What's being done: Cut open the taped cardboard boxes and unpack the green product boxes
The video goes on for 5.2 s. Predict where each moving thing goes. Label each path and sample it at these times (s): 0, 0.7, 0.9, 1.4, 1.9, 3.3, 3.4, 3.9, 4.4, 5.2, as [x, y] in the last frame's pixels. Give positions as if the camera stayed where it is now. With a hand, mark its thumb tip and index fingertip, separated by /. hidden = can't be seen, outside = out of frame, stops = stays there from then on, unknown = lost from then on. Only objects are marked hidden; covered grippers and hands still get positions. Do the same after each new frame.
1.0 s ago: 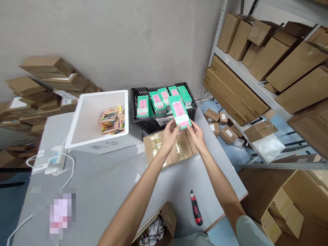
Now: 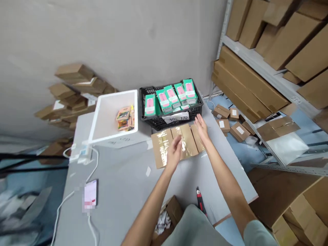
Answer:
open cardboard box with crumpled paper: [167, 220] [168, 210] [164, 219] outside outside outside outside outside outside hidden
left hand: [181, 140]/[180, 136] outside/[150, 245] outside outside unknown
right hand: [195, 118]/[196, 113] [179, 222]/[182, 203] outside/[166, 231] outside unknown

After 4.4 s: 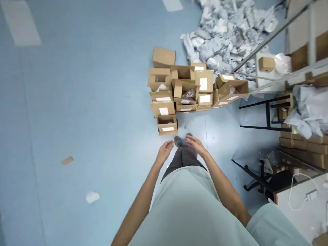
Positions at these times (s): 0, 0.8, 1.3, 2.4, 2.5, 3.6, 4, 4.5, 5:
left hand: [176, 143]/[174, 143] [284, 245]/[267, 226] outside outside outside outside outside outside outside
right hand: [185, 139]/[185, 137] outside outside outside outside outside outside outside outside

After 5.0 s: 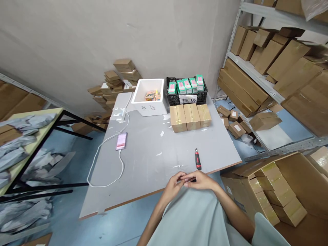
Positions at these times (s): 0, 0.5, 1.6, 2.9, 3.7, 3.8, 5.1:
taped cardboard box: [204, 114] [204, 114] [204, 114] [205, 114] [186, 150] [177, 155] [169, 162]
left hand: [188, 179]/[187, 180] [189, 179]/[190, 179] [188, 181]/[188, 181] [185, 152]/[183, 145] [165, 154]/[163, 153] [159, 156]/[159, 155] [160, 176]/[160, 169]
right hand: [182, 188]/[179, 182] [185, 186]/[181, 181] [183, 188]/[180, 181] [203, 121]/[209, 118] [194, 165]/[195, 154] [188, 169]/[186, 157] [180, 164]/[185, 160]

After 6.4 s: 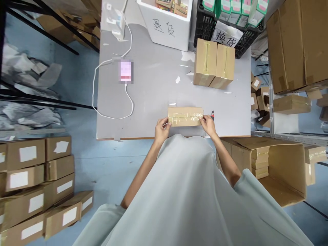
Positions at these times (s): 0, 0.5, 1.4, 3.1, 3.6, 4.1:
taped cardboard box: [186, 117] [185, 116] [186, 116] [178, 116] [179, 117] [191, 115]
left hand: [171, 122]/[169, 117] [169, 119]/[168, 116] [172, 119]/[172, 115] [166, 120]/[164, 117] [158, 117]/[161, 118] [174, 115]/[178, 119]
right hand: [199, 117]/[199, 119] [202, 115]/[199, 118] [198, 119]/[196, 120] [194, 120]/[192, 116] [188, 125]/[188, 116] [203, 115]/[204, 111]

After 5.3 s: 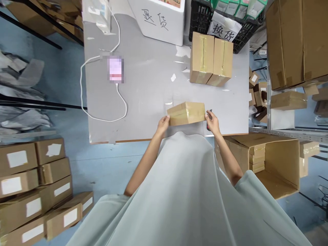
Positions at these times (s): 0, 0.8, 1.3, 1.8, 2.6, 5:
taped cardboard box: [186, 113] [173, 120] [181, 120] [189, 120] [183, 120] [180, 121]
stack of taped cardboard boxes: [211, 59] [211, 59] [211, 59] [211, 59] [211, 59] [229, 61]
left hand: [171, 113]/[172, 117] [159, 121]/[159, 118] [159, 120]/[158, 117] [179, 121]/[177, 117] [165, 118]/[165, 119] [206, 80]/[197, 68]
right hand: [204, 112]/[203, 111] [187, 121]/[187, 114] [195, 122]/[194, 116] [197, 118]/[195, 116] [197, 116]/[194, 115] [226, 83]/[233, 88]

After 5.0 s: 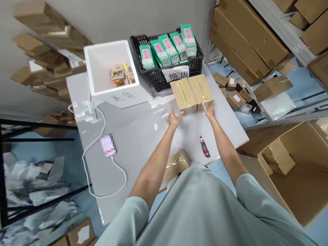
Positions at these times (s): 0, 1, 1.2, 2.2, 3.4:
red and black utility knife: [204, 147] [170, 161] [161, 177] [162, 178] [200, 153]
stack of taped cardboard boxes: [192, 94] [182, 94] stops
left hand: [182, 116]/[171, 110] [170, 179]/[158, 161] [169, 180]/[158, 160] [170, 178]/[160, 160] [168, 165]/[160, 162]
right hand: [202, 108]/[212, 106] [173, 159]/[174, 156] [164, 175]/[168, 170] [161, 178]/[166, 172] [195, 157]/[195, 155]

